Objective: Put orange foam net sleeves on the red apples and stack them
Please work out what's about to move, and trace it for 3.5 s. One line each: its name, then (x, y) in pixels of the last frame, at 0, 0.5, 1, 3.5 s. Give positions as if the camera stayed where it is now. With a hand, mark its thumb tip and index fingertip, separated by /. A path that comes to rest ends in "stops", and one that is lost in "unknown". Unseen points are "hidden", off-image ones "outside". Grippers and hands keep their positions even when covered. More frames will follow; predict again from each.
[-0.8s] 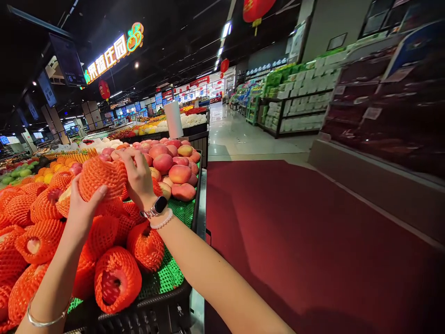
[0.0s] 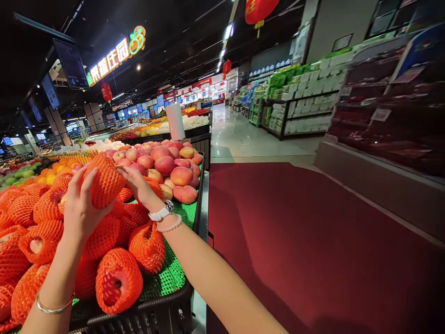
red apple in orange foam net: (102, 181) (112, 183) (114, 183) (75, 206)
left hand: (108, 195)/(95, 168) (109, 198)/(111, 177) (123, 205)/(101, 174) outside/(40, 292)
right hand: (117, 167)/(108, 169) (121, 165)/(118, 165) (105, 212)/(109, 157) (174, 299)/(162, 288)

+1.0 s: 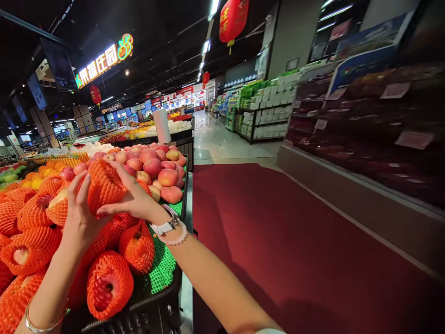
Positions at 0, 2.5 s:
red apple in orange foam net: (104, 186) (64, 211)
left hand: (114, 207)/(92, 177) outside/(26, 305)
right hand: (96, 215)/(99, 160) (162, 296)/(152, 286)

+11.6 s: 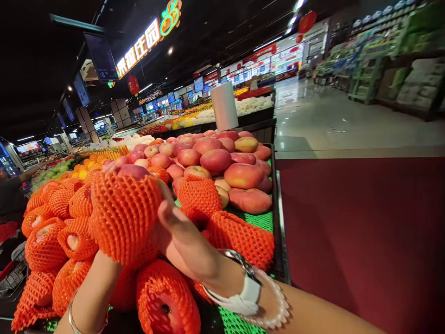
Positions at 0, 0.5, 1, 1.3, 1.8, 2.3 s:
red apple in orange foam net: (125, 212) (174, 160) (151, 184) (149, 188) stops
right hand: (157, 194)/(140, 168) (193, 151)/(194, 137) (172, 183)/(155, 154) (163, 174)/(151, 167) (172, 165)/(161, 152) (150, 187)/(141, 153)

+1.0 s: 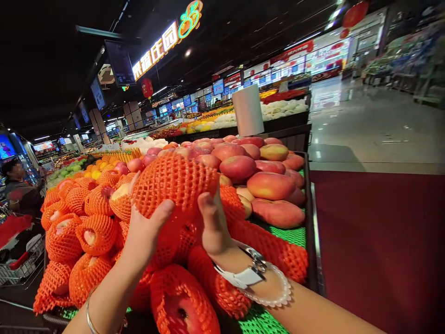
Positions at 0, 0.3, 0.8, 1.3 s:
left hand: (172, 198)/(150, 176) (163, 192)/(160, 187) (192, 214)/(146, 169) (179, 215)/(156, 168)
right hand: (199, 187)/(178, 158) (188, 179)/(172, 170) (198, 170)/(184, 157) (174, 190)/(162, 156)

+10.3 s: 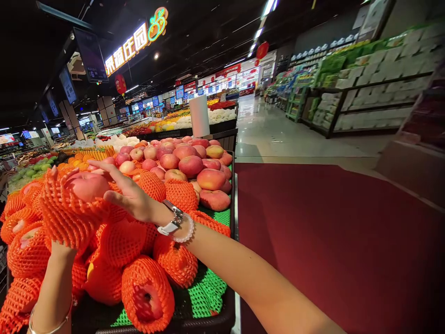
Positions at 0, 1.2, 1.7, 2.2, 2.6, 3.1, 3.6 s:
red apple in orange foam net: hidden (76, 199) (80, 198) (107, 172) (102, 180) (89, 185) (85, 198)
right hand: (101, 198)/(86, 169) (98, 190)/(107, 186) (107, 169)/(108, 173) (112, 165)/(116, 150) (103, 193)/(108, 156) (113, 182)/(97, 153) (92, 206)/(80, 181)

